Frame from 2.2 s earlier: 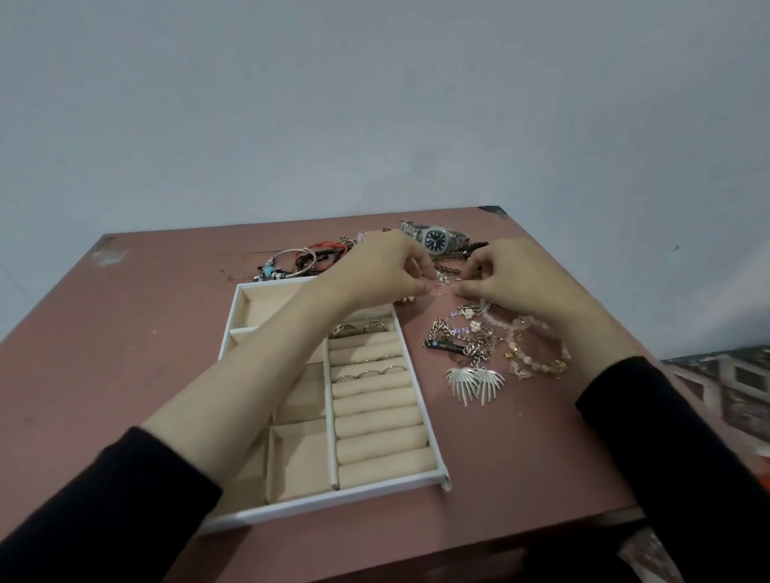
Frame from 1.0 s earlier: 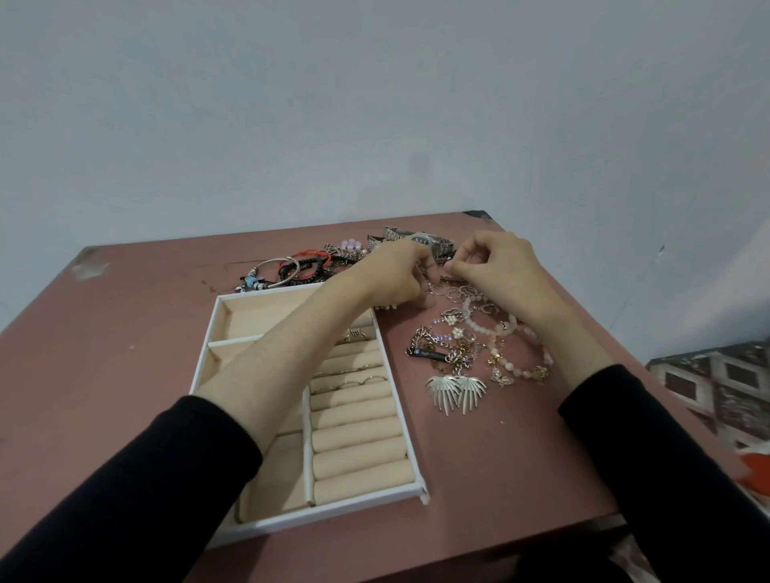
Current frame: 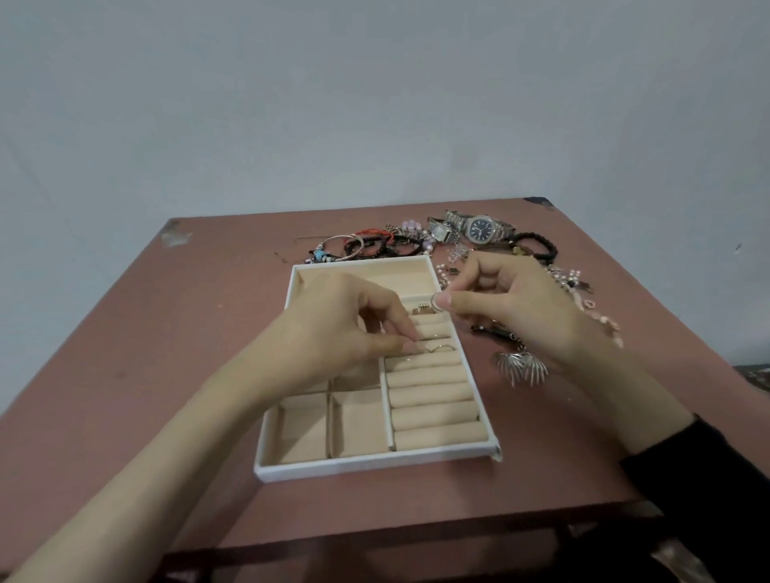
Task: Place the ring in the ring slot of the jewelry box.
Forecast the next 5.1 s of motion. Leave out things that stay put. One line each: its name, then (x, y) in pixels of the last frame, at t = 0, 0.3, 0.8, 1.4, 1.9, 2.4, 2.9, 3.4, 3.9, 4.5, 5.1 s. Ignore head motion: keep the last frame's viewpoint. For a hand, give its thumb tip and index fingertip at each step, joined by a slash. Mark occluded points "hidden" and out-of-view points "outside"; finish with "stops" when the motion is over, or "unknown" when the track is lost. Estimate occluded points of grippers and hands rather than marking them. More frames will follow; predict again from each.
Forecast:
thin metal ring: (420, 345) (407, 364) (402, 366) stops
thin metal ring: (439, 302) (433, 315) (431, 324) (421, 361) stops
thin metal ring: hidden hidden hidden hidden hidden hidden hidden hidden (510, 278) (530, 238) (534, 234)
left hand: (426, 352)/(424, 344) (411, 368)/(413, 364) (412, 368)/(416, 359) (401, 273)/(404, 276) (401, 273)/(402, 279) (402, 275)/(403, 283) (403, 282)/(407, 289) (485, 261)/(494, 261) (496, 258)/(502, 260) (516, 268)/(513, 261) (523, 282)/(521, 273)
right hand: (432, 303)/(454, 301) (428, 317)/(450, 313) (426, 328)/(444, 324) (416, 370)/(433, 362) (416, 360)/(417, 357) (411, 369)/(418, 366) (411, 357)/(415, 358) (519, 252)/(518, 258) (504, 274)/(512, 268) (532, 231)/(537, 231) (533, 230)/(540, 229)

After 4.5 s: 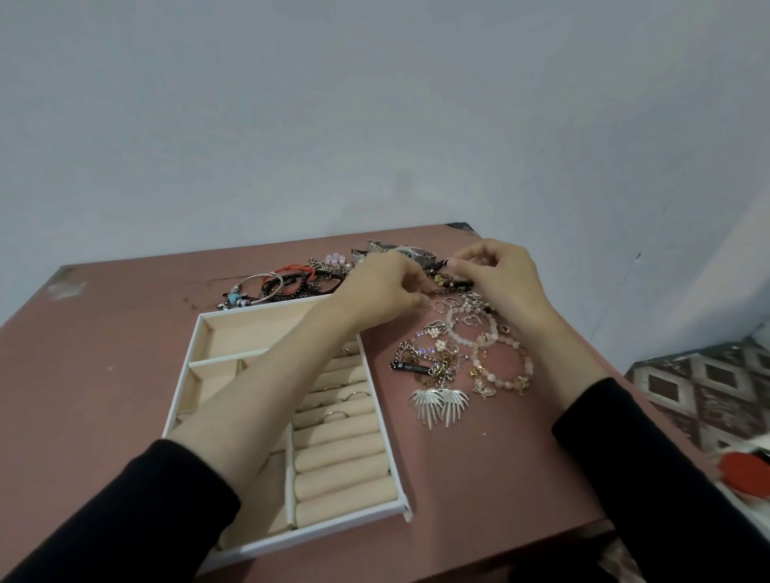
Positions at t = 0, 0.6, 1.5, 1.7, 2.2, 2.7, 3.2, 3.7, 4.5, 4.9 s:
thin metal ring: (444, 268) (447, 264) (389, 303) (356, 371) (358, 409) stops
thin ring with small stone: hidden (440, 305) (357, 310) (332, 344) (321, 348) (322, 354) (323, 355) (314, 375) (315, 436) (317, 440)
left hand: (434, 299)/(432, 291) (444, 311)/(442, 302) (361, 309)/(356, 307) (335, 337)/(328, 336) (322, 342)/(316, 339) (322, 344)/(318, 340) (325, 349)/(321, 345) (319, 368)/(313, 369) (318, 441)/(329, 425) (316, 442)/(330, 439)
right hand: (446, 261)/(450, 262) (447, 260)/(453, 260) (390, 303)/(398, 303) (350, 372)/(365, 369) (354, 414)/(368, 410) (351, 411)/(347, 404) (352, 391)/(343, 393) (346, 404)/(327, 407) (354, 375)/(335, 384) (353, 375)/(336, 384)

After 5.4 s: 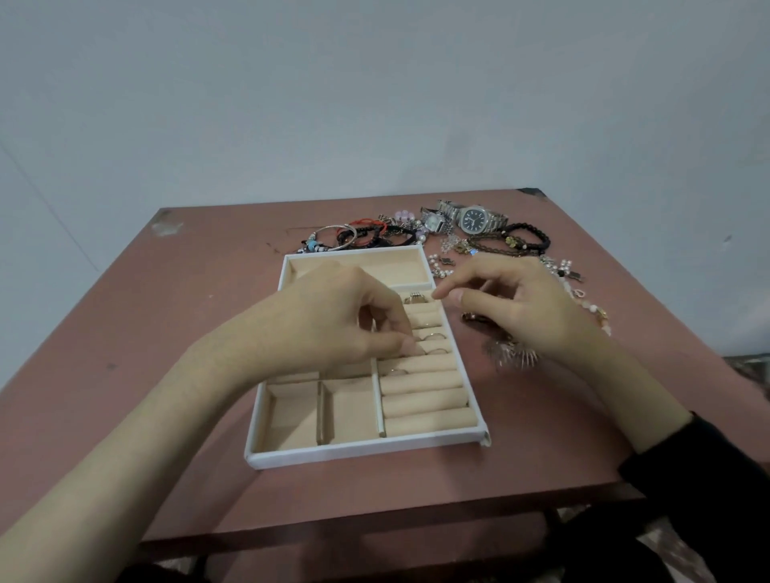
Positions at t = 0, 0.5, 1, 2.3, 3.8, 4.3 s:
thin metal ring: hidden hidden (524, 267) (530, 233) (496, 251) (492, 252)
left hand: (425, 348)/(418, 346) (496, 259)/(499, 253) (517, 271)/(517, 257) (496, 266)/(488, 276) (465, 281)/(465, 272) (465, 277)/(463, 265)
right hand: (446, 296)/(435, 299) (533, 251)/(532, 254) (525, 260)/(524, 261) (534, 228)/(538, 230) (498, 247)/(502, 250) (495, 247)/(497, 251)

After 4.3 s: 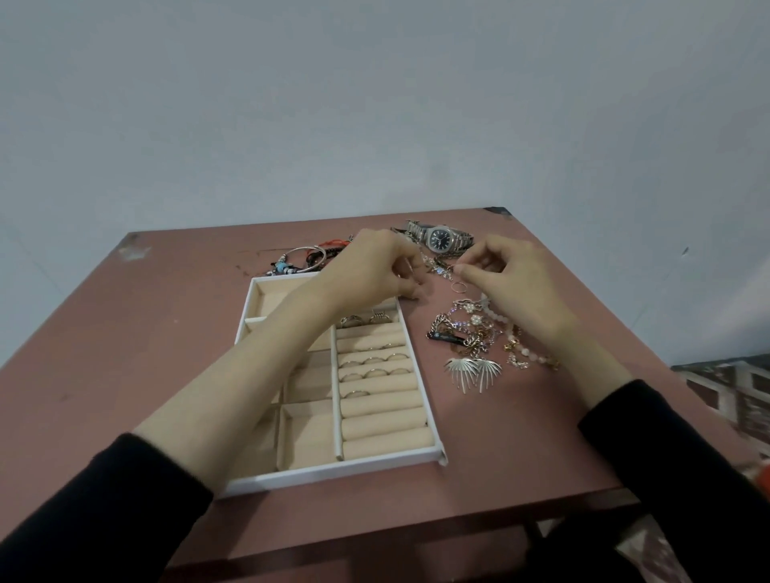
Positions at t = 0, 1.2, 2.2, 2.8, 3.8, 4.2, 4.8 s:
thin metal ring: (422, 290) (387, 388) stops
thin metal ring: (454, 272) (404, 339) (402, 385) stops
left hand: (428, 296)/(426, 284) (390, 383)/(401, 383) (366, 344)/(382, 344) (363, 338)/(378, 340) (414, 290)/(429, 291) (470, 271)/(480, 268) (483, 266)/(481, 271)
right hand: (455, 267)/(457, 270) (398, 335)/(406, 335) (400, 383)/(413, 387) (396, 390)/(420, 389) (473, 242)/(473, 249) (509, 242)/(506, 249) (506, 241)/(499, 246)

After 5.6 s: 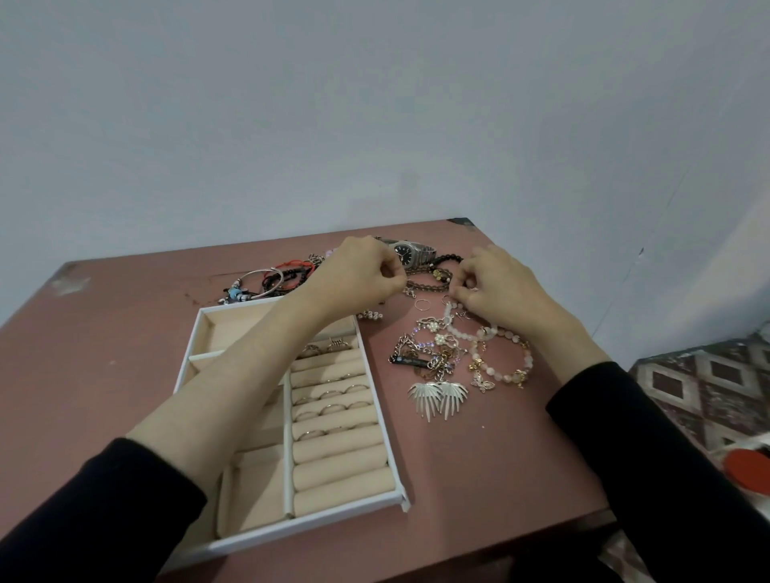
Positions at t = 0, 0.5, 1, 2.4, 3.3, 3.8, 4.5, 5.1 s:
thin metal ring: (403, 280) (394, 277) (352, 321) (310, 457) stops
thin metal ring: (452, 297) (439, 279) (405, 295) (336, 434) (334, 450) stops
left hand: (401, 275)/(401, 288) (393, 274)/(393, 281) (352, 322)/(354, 321) (318, 406)/(320, 402) (296, 338)/(303, 341) (298, 341)/(304, 345) (304, 344)/(314, 346) (420, 297)/(427, 286)
right hand: (455, 283)/(458, 292) (445, 273)/(441, 271) (403, 289)/(390, 280) (336, 422)/(310, 412) (328, 449)/(335, 449) (326, 451)/(337, 451) (365, 368)/(354, 371) (461, 286)/(453, 287)

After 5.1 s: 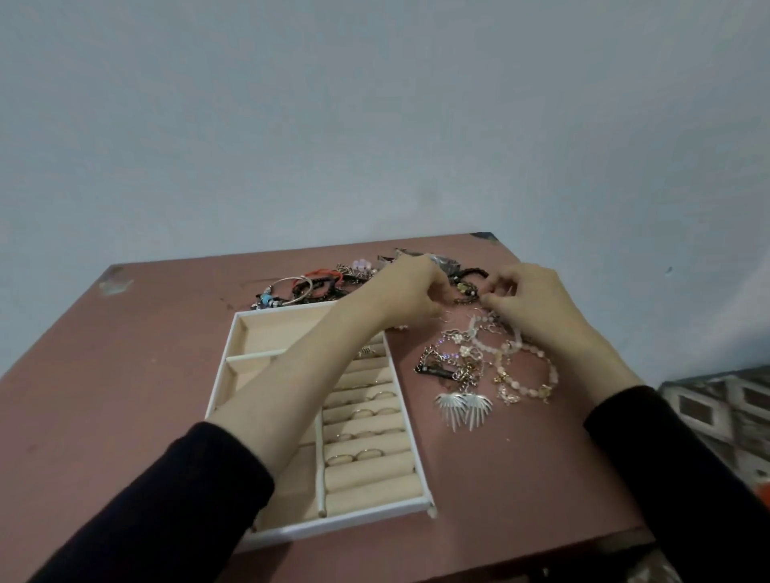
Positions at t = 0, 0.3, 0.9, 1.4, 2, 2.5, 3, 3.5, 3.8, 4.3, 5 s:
thin metal ring: hidden hidden (471, 313) (467, 311) (434, 327) (391, 438) (393, 449) stops
thin metal ring: hidden hidden (444, 312) (435, 309) (375, 343) (347, 382) (343, 381) (354, 409) (373, 468) (373, 473) (367, 481)
left hand: (446, 309)/(453, 298) (455, 315)/(452, 308) (453, 316)/(450, 304) (439, 316)/(433, 303) (386, 340)/(393, 330) (355, 376)/(360, 351) (352, 374)/(356, 352) (359, 400)/(368, 391) (382, 464)/(383, 461) (379, 469)/(393, 460) (370, 477)/(387, 476)
right hand: (486, 299)/(478, 299) (489, 291)/(479, 291) (457, 312)/(482, 314) (457, 314)/(472, 312) (425, 325)/(428, 317) (400, 421)/(407, 432) (394, 450)/(397, 457) (386, 339)/(383, 344) (394, 331)/(389, 334) stops

